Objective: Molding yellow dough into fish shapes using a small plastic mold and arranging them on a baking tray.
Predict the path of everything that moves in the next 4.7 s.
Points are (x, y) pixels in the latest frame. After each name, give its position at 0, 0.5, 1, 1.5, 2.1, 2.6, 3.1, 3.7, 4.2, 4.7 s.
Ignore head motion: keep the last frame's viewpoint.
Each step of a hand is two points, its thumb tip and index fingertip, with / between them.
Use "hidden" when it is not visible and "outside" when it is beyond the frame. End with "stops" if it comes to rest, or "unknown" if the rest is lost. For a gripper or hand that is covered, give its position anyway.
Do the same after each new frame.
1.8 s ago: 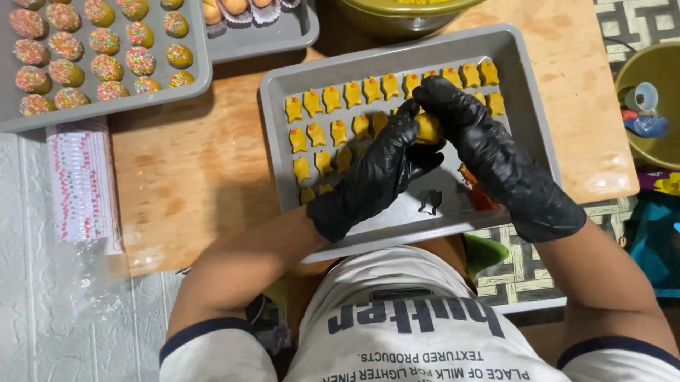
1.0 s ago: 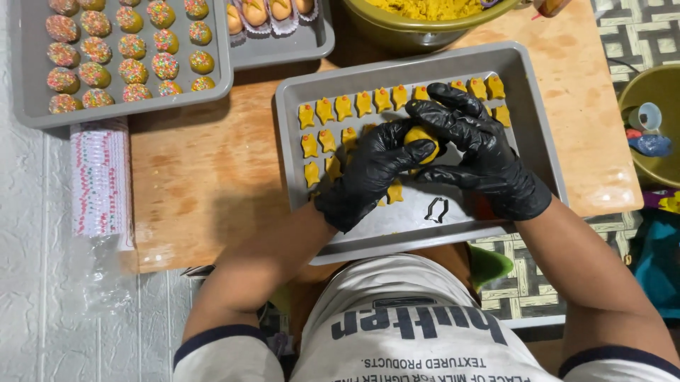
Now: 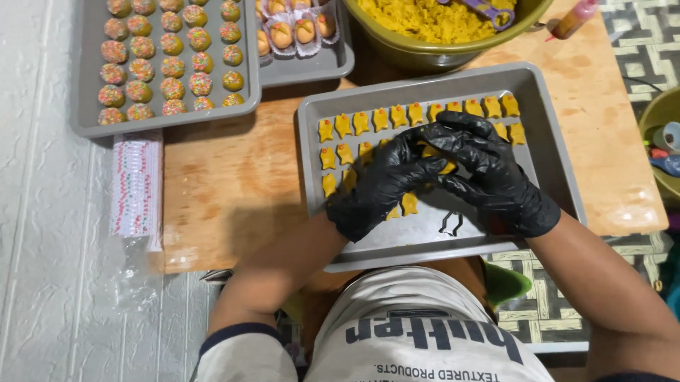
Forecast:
yellow dough ball: (439, 157) (434, 156) (436, 159) (440, 154) (442, 161) (438, 168) (440, 161) (433, 150) (399, 129) (409, 135)
left hand: (445, 159)/(441, 127) (437, 161)/(428, 113) (440, 166)/(431, 113) (435, 154)/(434, 121) (456, 162)/(453, 160) (442, 158)/(448, 149) (453, 168)/(455, 142) (454, 152)/(451, 135) (404, 130)/(407, 119) (418, 135)/(414, 117)
right hand: (424, 172)/(426, 132) (426, 167)/(432, 126) (429, 175)/(436, 120) (434, 171)/(447, 116) (429, 173)/(446, 116) (428, 177)/(446, 113) (426, 171)/(448, 116) (442, 169)/(454, 101) outside (425, 76)/(424, 63)

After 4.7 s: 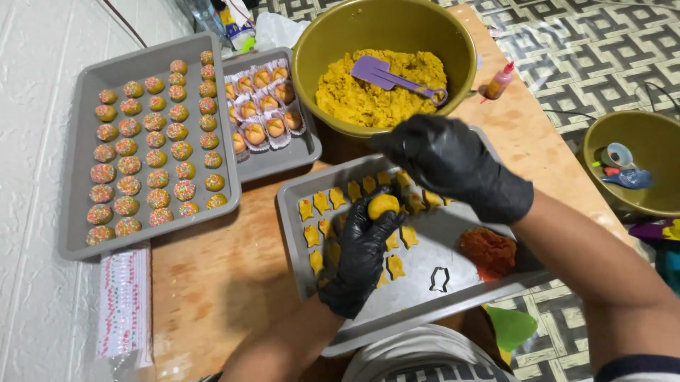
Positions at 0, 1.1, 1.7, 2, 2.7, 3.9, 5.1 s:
yellow dough ball: (384, 207) (392, 205) (387, 204) (398, 210) (392, 204) (397, 209) (395, 209)
left hand: (391, 206)/(385, 190) (385, 206)/(378, 191) (395, 211)/(387, 191) (399, 210)/(389, 188) (333, 198)/(374, 183) (404, 212)/(396, 191) (410, 208)/(404, 194)
right hand: (385, 159)/(383, 148) (387, 232)/(384, 184) (389, 232)/(381, 192) (392, 230)/(388, 193) (390, 226)/(393, 180) (390, 225)/(394, 186) (390, 208)/(371, 195)

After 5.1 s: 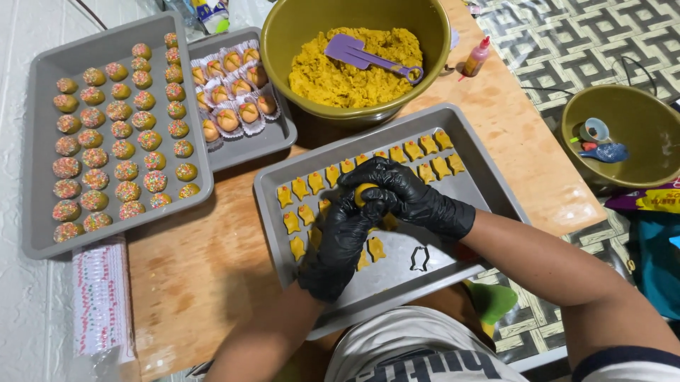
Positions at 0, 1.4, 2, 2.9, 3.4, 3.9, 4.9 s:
left hand: (381, 193)/(376, 179) (379, 197)/(365, 176) (377, 199)/(366, 180) (363, 194)/(351, 168) (371, 195)/(357, 164) (370, 196)/(362, 173) (369, 194)/(353, 165)
right hand: (362, 193)/(343, 181) (373, 188)/(361, 171) (378, 189)/(366, 173) (374, 194)/(368, 173) (380, 189)/(363, 174) (386, 190)/(364, 161) (387, 186)/(368, 161)

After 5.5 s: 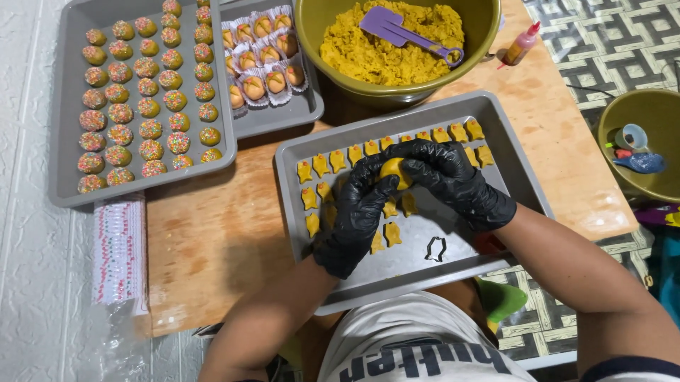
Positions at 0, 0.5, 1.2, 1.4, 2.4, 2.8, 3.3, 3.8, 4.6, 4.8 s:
left hand: (397, 171)/(388, 151) (380, 167)/(382, 159) (395, 176)/(397, 164) (396, 174)/(398, 164) (391, 171)/(395, 163) (391, 170)/(391, 162) (413, 181)/(407, 169) (393, 170)/(391, 164) (399, 179)/(394, 166) (401, 184)/(395, 169)
right hand: (403, 158)/(395, 154) (381, 201)/(378, 140) (388, 192)/(386, 155) (389, 191)/(388, 158) (387, 201)/(385, 147) (387, 201)/(382, 162) (381, 207)/(374, 164) (381, 199)/(372, 153) (386, 201)/(379, 147) (387, 194)/(379, 150)

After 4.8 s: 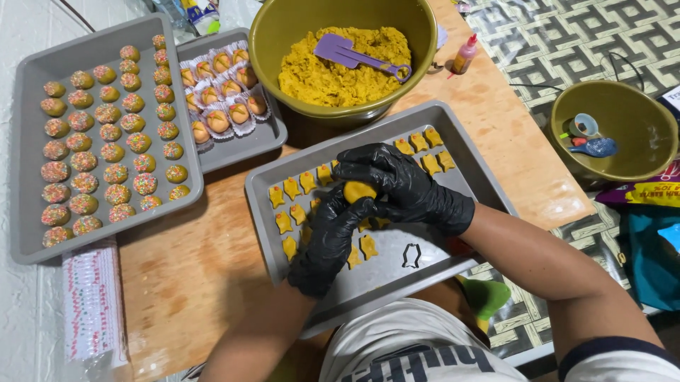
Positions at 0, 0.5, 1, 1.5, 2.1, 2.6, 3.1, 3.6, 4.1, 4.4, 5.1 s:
left hand: (367, 198)/(360, 185) (363, 193)/(357, 182) (364, 194)/(359, 181) (369, 194)/(364, 181) (357, 186)/(353, 176) (357, 191)/(349, 179) (353, 184)/(347, 178) (362, 193)/(355, 177) (367, 194)/(358, 179) (361, 190)/(353, 178) (351, 187)/(345, 173)

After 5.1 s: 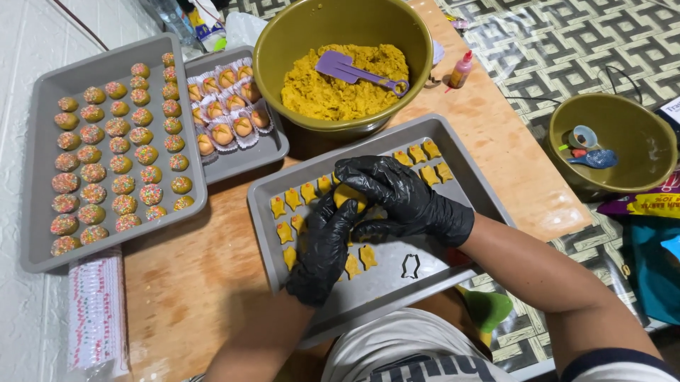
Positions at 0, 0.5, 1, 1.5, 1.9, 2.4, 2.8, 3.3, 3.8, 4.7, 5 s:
left hand: (351, 199)/(345, 185) (352, 197)/(348, 181) (343, 196)/(340, 178) (341, 194)/(340, 178) (344, 195)/(342, 179) (343, 196)/(341, 177) (350, 196)/(347, 179) (347, 195)/(342, 173) stops
right hand: (349, 234)/(338, 177) (395, 222)/(376, 137) (387, 231)/(382, 141) (386, 247)/(384, 156) (384, 240)/(386, 153) (371, 215)/(383, 133) (384, 166)/(390, 143) (361, 179)/(359, 145) (366, 175)/(365, 132) (380, 232)/(385, 229) (373, 214)/(369, 211)

